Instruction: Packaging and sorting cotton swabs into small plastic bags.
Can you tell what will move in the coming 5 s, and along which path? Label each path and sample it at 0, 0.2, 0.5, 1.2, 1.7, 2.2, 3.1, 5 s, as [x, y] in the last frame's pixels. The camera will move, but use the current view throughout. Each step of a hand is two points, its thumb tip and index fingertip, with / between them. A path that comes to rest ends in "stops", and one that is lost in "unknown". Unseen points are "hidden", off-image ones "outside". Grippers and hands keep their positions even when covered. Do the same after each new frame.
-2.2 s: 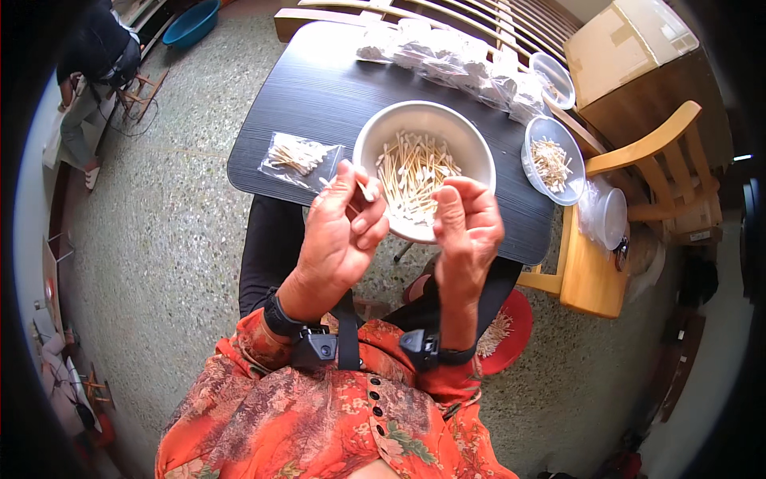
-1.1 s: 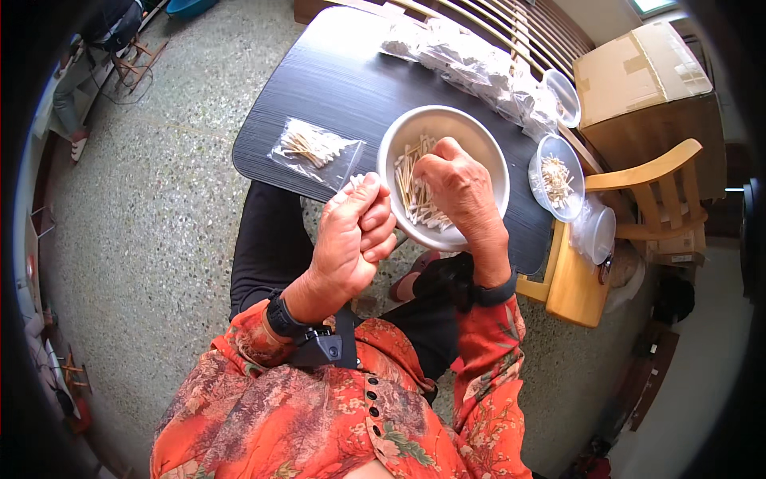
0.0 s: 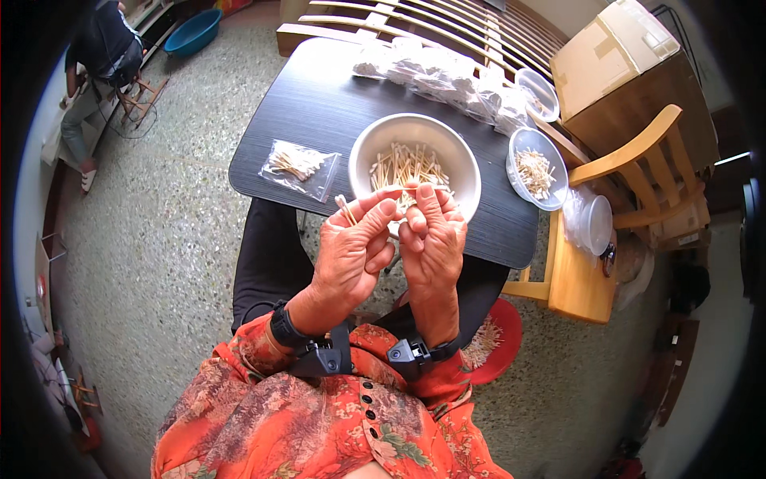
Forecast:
bunch of cotton swabs: [348, 213] [346, 211] [349, 212] [338, 204] [333, 209] [337, 211] [328, 204] [346, 201]
wooden cotton swab: [419, 188] [408, 194] [395, 204] [392, 209] [391, 200] [394, 201] hidden hidden
left hand: [385, 202]/[396, 193] [374, 194]/[386, 200] [369, 190]/[371, 210] [364, 187]/[368, 209] [362, 191]/[378, 192] [368, 194]/[383, 192] [334, 180]/[346, 195] [375, 185]/[390, 186]
right hand: [430, 185]/[417, 185] [419, 194]/[411, 195] [410, 203]/[410, 204] [431, 208]/[418, 214] [423, 202]/[407, 185] [418, 204]/[396, 196] [387, 183]/[399, 186] [410, 201]/[410, 190]

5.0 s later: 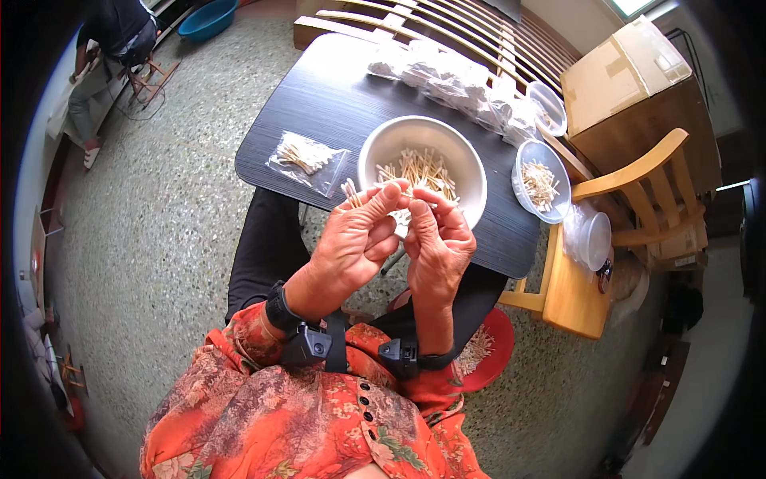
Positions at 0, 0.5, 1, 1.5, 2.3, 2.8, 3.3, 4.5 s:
bunch of cotton swabs: [354, 199] [357, 201] [341, 206] [341, 194] [357, 214] [358, 216] [368, 209] [341, 211]
wooden cotton swab: [409, 196] [395, 214] [356, 185] hidden hidden hidden hidden hidden
wooden cotton swab: hidden hidden hidden hidden [423, 192] [417, 205] [409, 216] [356, 213]
left hand: [385, 186]/[400, 188] [381, 188]/[392, 200] [346, 170]/[364, 184] [352, 181]/[366, 199] [398, 213]/[400, 197] [389, 206]/[400, 203] [391, 197]/[408, 204] [342, 171]/[361, 192]
right hand: [418, 204]/[419, 193] [389, 215]/[400, 215] [444, 183]/[448, 184] [420, 172]/[426, 173] [435, 192]/[434, 189] [418, 210]/[421, 210] [403, 219]/[412, 213] [421, 181]/[422, 176]

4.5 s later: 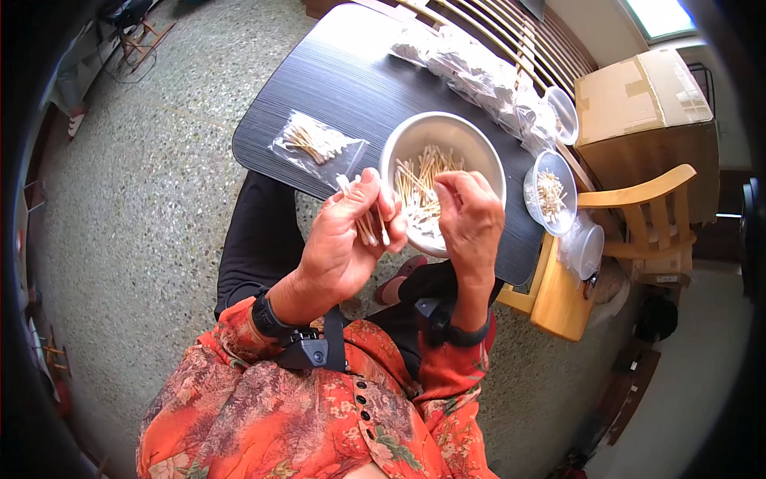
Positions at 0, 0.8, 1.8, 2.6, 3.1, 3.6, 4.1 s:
bunch of cotton swabs: [364, 217] [367, 194] [392, 194] [385, 199] [383, 204] [367, 171] [364, 169]
wooden cotton swab: hidden [433, 175] [454, 194] [420, 208] [398, 207] hidden hidden
left hand: [367, 171]/[388, 199] [389, 174]/[400, 198] [429, 180]/[437, 182] [401, 167]/[417, 191] [382, 159]/[396, 184] [382, 154]/[396, 175] [386, 158]/[400, 177]
right hand: [443, 184]/[445, 179] [433, 175]/[434, 173] [463, 201]/[459, 193] [419, 221]/[436, 211] [409, 230]/[431, 208] [434, 185]/[437, 185] [417, 174]/[422, 177]

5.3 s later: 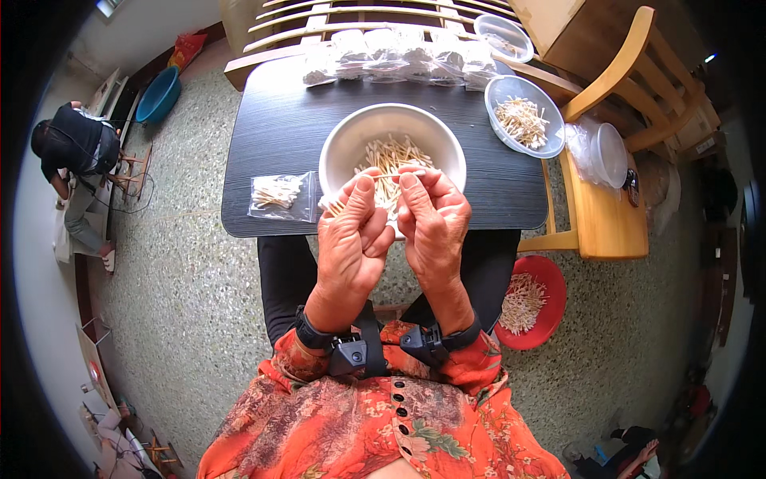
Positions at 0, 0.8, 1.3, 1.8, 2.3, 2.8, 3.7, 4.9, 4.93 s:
bunch of cotton swabs: [334, 210] [340, 211] [309, 197] [314, 198] [327, 204] [334, 218] [340, 205] [325, 217] [327, 216]
wooden cotton swab: [390, 175] [349, 202] hidden hidden hidden hidden hidden hidden hidden
wooden cotton swab: hidden hidden hidden hidden [411, 153] [397, 176] [373, 212] hidden hidden
left hand: [359, 181]/[374, 173] [319, 171]/[341, 188] [311, 177]/[331, 188] [325, 177]/[340, 191] [344, 184]/[359, 177] [373, 193]/[379, 177] [347, 184]/[367, 199] [322, 180]/[339, 181] [325, 180]/[342, 181]
right hand: [407, 178]/[405, 174] [406, 177]/[413, 173] [386, 166]/[394, 166] [383, 171]/[393, 169] [409, 156]/[410, 153] [404, 179]/[406, 170] [367, 221]/[383, 211] [389, 156]/[394, 160] [389, 156]/[392, 159]

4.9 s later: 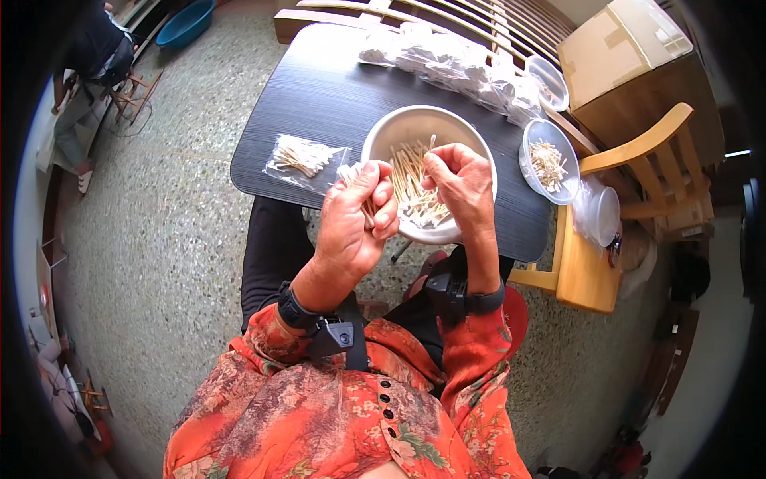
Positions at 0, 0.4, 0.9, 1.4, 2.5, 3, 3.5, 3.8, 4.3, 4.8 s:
bunch of cotton swabs: [359, 199] [372, 193] [375, 205] [382, 198] [329, 170] [336, 172] [369, 190] [377, 204] [378, 205] [374, 196]
wooden cotton swab: [429, 156] [455, 171] [437, 185] [430, 200] hidden hidden hidden hidden hidden hidden
wooden cotton swab: hidden hidden hidden hidden hidden hidden [461, 171] [448, 181] [439, 192] [417, 203]
left hand: [368, 162]/[387, 168] [405, 183]/[413, 181] [418, 189]/[423, 181] [403, 177]/[417, 190] [340, 147]/[359, 164] [353, 154]/[367, 170] [399, 181]/[410, 178] [424, 199]/[430, 184] [407, 185]/[427, 188] [392, 177]/[407, 193]
right hand: [429, 158]/[430, 162] [457, 172]/[461, 168] [446, 192]/[450, 181] [433, 202]/[439, 202] [417, 188]/[426, 189] [419, 182]/[426, 185] [468, 170]/[468, 169] [463, 182]/[464, 179] [452, 199]/[454, 199] [409, 207]/[426, 213]

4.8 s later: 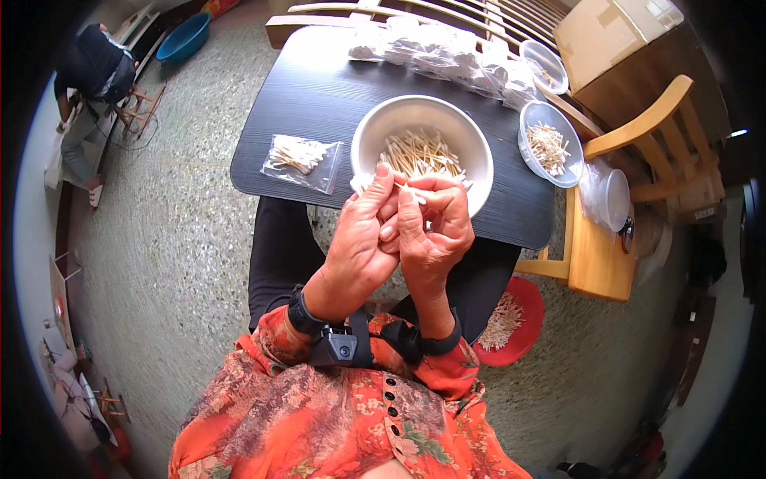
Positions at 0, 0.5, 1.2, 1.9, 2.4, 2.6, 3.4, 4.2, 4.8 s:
bunch of cotton swabs: [363, 187] [347, 192] [321, 167] [339, 180] [361, 197] [364, 203] [350, 193] [345, 188] [353, 196]
wooden cotton swab: [406, 190] [356, 187] hidden hidden hidden hidden hidden hidden hidden
wooden cotton swab: hidden hidden hidden [430, 154] [438, 173] [440, 175] [413, 181] stops
left hand: [380, 166]/[395, 181] [336, 151]/[353, 174] [333, 151]/[346, 161] [361, 165]/[377, 163] [396, 189]/[416, 177] [401, 192]/[417, 181] [379, 174]/[393, 180] [376, 171]/[389, 170] [396, 184]/[398, 173]
right hand: [398, 195]/[416, 200] [438, 174]/[445, 173] [394, 184]/[402, 185] [426, 163]/[424, 155] [443, 171]/[447, 165] [444, 174]/[448, 172] [448, 178]/[436, 180] [475, 181]/[439, 157] [452, 175]/[434, 179]

